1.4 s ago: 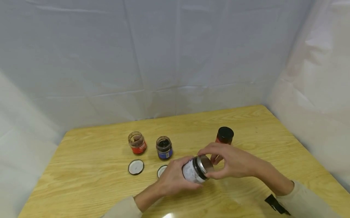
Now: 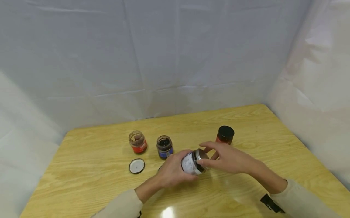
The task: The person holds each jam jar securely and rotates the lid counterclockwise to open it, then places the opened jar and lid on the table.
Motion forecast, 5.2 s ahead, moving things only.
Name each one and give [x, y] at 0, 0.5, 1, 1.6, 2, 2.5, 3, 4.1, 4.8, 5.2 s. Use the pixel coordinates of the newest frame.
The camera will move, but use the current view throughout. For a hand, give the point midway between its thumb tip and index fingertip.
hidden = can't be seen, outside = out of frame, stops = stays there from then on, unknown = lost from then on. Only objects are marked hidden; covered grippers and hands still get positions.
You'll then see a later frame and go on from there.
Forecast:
right hand: [194, 153] [193, 157] [192, 153] [193, 158] [193, 155] [194, 158] [194, 156] [194, 157] [194, 156] [195, 164]

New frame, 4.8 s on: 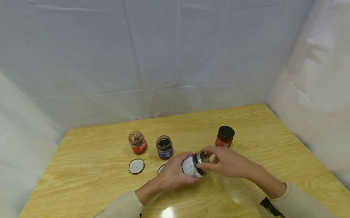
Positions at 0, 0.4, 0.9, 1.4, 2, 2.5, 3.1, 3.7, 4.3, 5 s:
jam jar with white label: [193, 166] [193, 169] [191, 165] [192, 167] [192, 166] [192, 163] [192, 159] [193, 154] stops
silver metal jar lid: [203, 162] [204, 166] [201, 160] [203, 162] [204, 161] [206, 152] [212, 150] [216, 154] [215, 158] [211, 159]
left hand: [192, 166] [192, 168] [191, 165] [191, 166] [190, 165] [190, 163] [190, 157] [189, 153] [190, 152] [192, 154]
right hand: [194, 157] [195, 164] [193, 156] [194, 160] [196, 159] [199, 151] [206, 145] [209, 149] [208, 154] [204, 154]

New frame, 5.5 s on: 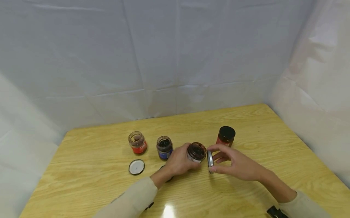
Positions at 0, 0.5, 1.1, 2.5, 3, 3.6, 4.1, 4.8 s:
silver metal jar lid: [210, 162] [210, 164] [211, 166] [211, 170] [212, 169] [213, 165] [212, 169] [205, 175]
left hand: [192, 154] [192, 153] [192, 152] [192, 148] [189, 146] [186, 152] [186, 166] [184, 174]
right hand: [203, 156] [203, 159] [204, 160] [203, 165] [205, 164] [206, 161] [206, 165] [200, 171]

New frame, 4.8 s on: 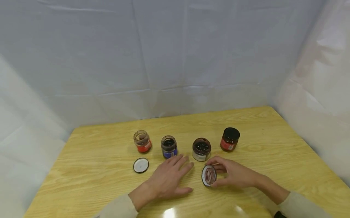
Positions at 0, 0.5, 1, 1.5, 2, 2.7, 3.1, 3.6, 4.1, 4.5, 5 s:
right hand: [204, 171] [202, 173] [201, 175] [201, 177] [201, 176] [204, 174] [210, 168] [217, 157] [226, 142] [234, 137] [236, 137]

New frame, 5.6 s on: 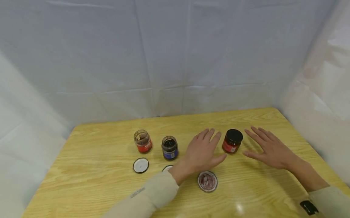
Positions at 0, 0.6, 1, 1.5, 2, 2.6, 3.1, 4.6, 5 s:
red-label jam jar with black lid: [232, 141] [232, 141] [232, 141] [232, 141] [232, 141] [232, 141] [232, 141] [231, 150] [229, 155]
left hand: [217, 142] [226, 143] [226, 146] [223, 145] [221, 143] [225, 141] [226, 142] [226, 151] [223, 156]
right hand: [239, 140] [241, 142] [241, 142] [241, 143] [242, 144] [241, 144] [241, 144] [245, 147] [243, 148]

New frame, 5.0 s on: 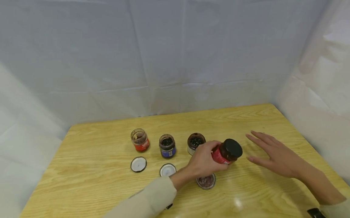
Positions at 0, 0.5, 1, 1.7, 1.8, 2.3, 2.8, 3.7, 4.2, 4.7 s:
red-label jam jar with black lid: [227, 153] [221, 158] [213, 160] [205, 165] [204, 166] [194, 170] [187, 173] [180, 177] [177, 181] [175, 181]
left hand: [221, 153] [216, 158] [208, 160] [200, 165] [199, 166] [190, 171] [182, 173] [174, 176] [172, 181] [171, 181]
right hand: [241, 145] [237, 148] [233, 151] [227, 157] [226, 158] [215, 162] [199, 165] [180, 168] [174, 176] [175, 172]

